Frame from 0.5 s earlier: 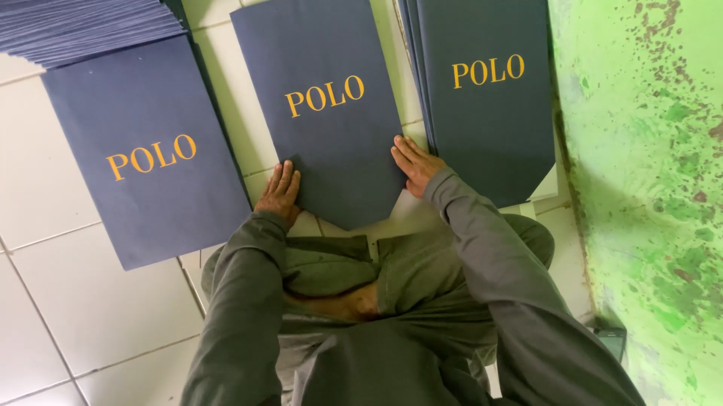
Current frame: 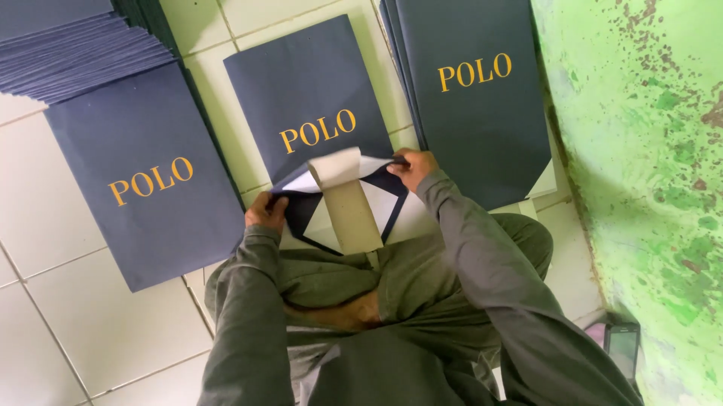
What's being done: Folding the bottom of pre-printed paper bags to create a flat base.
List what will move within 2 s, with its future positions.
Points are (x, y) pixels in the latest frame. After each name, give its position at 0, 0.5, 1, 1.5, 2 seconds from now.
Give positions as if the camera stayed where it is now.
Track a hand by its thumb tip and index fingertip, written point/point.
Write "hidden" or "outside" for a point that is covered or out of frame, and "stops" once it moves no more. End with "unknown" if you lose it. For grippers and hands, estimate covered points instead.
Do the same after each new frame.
navy POLO paper bag: (320, 135) (316, 135) (314, 128) (315, 130) (307, 129)
left hand: (288, 199)/(278, 198) (293, 193)/(291, 189) (316, 184)/(287, 184) (319, 184)/(281, 160) (321, 187)/(294, 159)
right hand: (384, 170)/(390, 160) (378, 156)/(393, 145) (364, 165)/(390, 155) (325, 186)/(348, 176) (340, 166)/(340, 137)

